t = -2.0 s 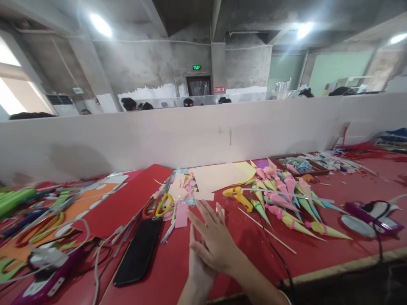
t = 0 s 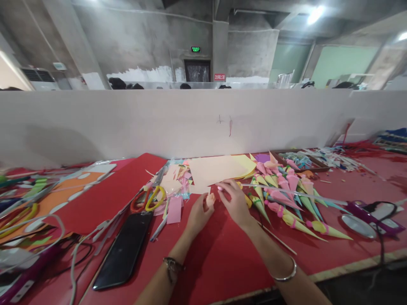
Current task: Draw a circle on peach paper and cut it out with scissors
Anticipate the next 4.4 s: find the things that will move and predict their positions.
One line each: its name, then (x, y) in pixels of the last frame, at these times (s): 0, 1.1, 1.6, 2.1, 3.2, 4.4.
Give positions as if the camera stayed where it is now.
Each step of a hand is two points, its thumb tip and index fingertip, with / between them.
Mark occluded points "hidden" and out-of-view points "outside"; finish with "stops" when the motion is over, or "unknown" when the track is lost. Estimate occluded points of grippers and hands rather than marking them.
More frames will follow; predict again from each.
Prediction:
peach paper cone: (211, 200) (205, 207) stops
small pink ball: (220, 188) (212, 202) (210, 201) (213, 198) (208, 197) (208, 196)
left hand: (211, 206)/(210, 194) (207, 210)/(207, 200) (205, 208)/(205, 200) (204, 209)/(207, 203) stops
right hand: (221, 190)/(215, 186) (213, 203)/(209, 200) (212, 204)/(207, 193) (214, 200)/(210, 193) (210, 210)/(207, 189) (210, 215)/(208, 190)

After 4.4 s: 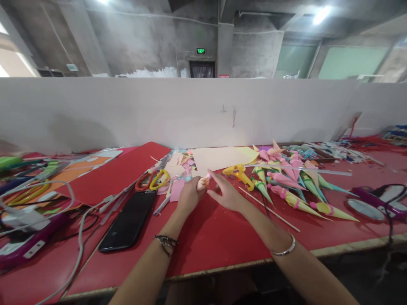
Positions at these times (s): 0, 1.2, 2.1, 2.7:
peach paper cone: (203, 183) (208, 181) (210, 180) (206, 185)
small pink ball: (208, 175) (206, 169) (207, 166) (206, 170)
left hand: (205, 188)/(204, 184) (213, 192)/(214, 190) (216, 195)/(211, 201) (204, 183)/(205, 192)
right hand: (209, 192)/(208, 168) (209, 186)/(209, 188) (211, 185)/(210, 187) (208, 190)/(210, 197)

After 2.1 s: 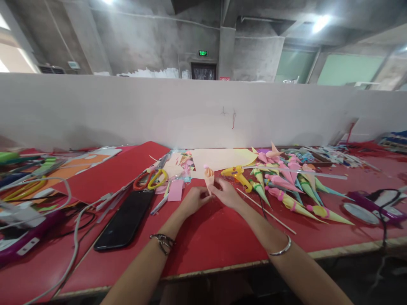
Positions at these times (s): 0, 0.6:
left hand: (214, 196)/(209, 202) (203, 184)/(203, 192)
right hand: (209, 186)/(208, 188) (206, 190)/(208, 197)

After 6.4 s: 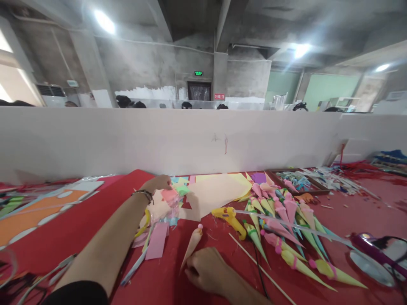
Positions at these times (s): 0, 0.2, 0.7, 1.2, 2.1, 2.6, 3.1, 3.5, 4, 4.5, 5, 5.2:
small clear bag of pink pieces: (169, 194) (174, 192) (190, 236) (198, 237) (196, 242) (196, 242) (196, 243) (196, 244) (198, 249) stops
left hand: (174, 183)/(172, 182) (174, 185)/(171, 186) (186, 226)/(186, 224) (200, 238)/(194, 249) (200, 241)/(193, 252) (201, 240)/(195, 251) (200, 239)/(194, 252) (200, 239)/(195, 252) (199, 248)/(195, 257) (198, 244)/(195, 254) (200, 246)/(194, 256) (201, 251)/(195, 260)
right hand: (189, 273)/(193, 274) (189, 263)/(193, 271) (196, 239)/(198, 254) (193, 251)/(191, 254) (195, 244)/(199, 247) (194, 248)/(200, 245) (195, 249)/(199, 247) (198, 244)/(200, 246) (198, 239)/(201, 252) (196, 239)/(201, 253) (198, 242)/(202, 256) (197, 245)/(200, 255)

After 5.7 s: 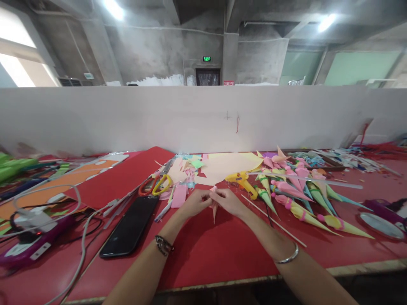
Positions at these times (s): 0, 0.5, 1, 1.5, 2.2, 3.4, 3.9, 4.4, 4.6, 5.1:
small clear bag of pink pieces: (212, 193) (214, 194) (214, 195) (215, 193) (214, 192) (209, 192) (208, 195) (208, 192) (208, 191) (205, 190)
left hand: (214, 198)/(212, 206) (217, 193)/(217, 202) (215, 190)/(210, 201) (220, 198)/(212, 207) (218, 193)/(211, 208) (217, 197)/(214, 184) (213, 197)/(213, 184) (212, 196)/(212, 186) (211, 195)/(210, 185) (206, 194)/(206, 184)
right hand: (210, 192)/(212, 203) (214, 187)/(220, 201) (216, 187)/(222, 201) (214, 188)/(221, 201) (217, 187)/(224, 202) (215, 189)/(211, 188) (210, 197)/(207, 196) (213, 191)/(214, 195) (218, 185)/(217, 188) (219, 184)/(217, 188)

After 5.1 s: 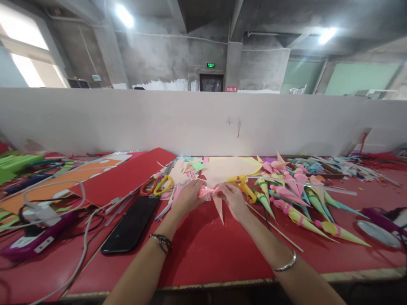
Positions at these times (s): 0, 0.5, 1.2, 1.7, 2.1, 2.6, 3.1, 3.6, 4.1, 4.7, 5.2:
small clear bag of pink pieces: (205, 192) (205, 195) (201, 194) (201, 198) (201, 196) hidden hidden hidden (203, 199) (190, 198) (190, 198)
left hand: (206, 197)/(206, 187) (208, 196)/(206, 188) (204, 196)/(201, 189) (206, 202)/(207, 186) (213, 192)/(216, 189) (213, 189)/(212, 199) (214, 191)/(211, 199) (209, 186)/(206, 196) (207, 186)/(210, 182) (221, 205)/(219, 197) (215, 206)/(215, 197)
right hand: (219, 186)/(216, 190) (212, 193)/(211, 190) (212, 200)/(210, 199) (212, 193)/(209, 190) (214, 191)/(211, 190) (214, 192)/(209, 192) (212, 194)/(207, 193) (219, 187)/(218, 187) (219, 186)/(217, 186) (217, 188)/(218, 194) (217, 188)/(215, 189)

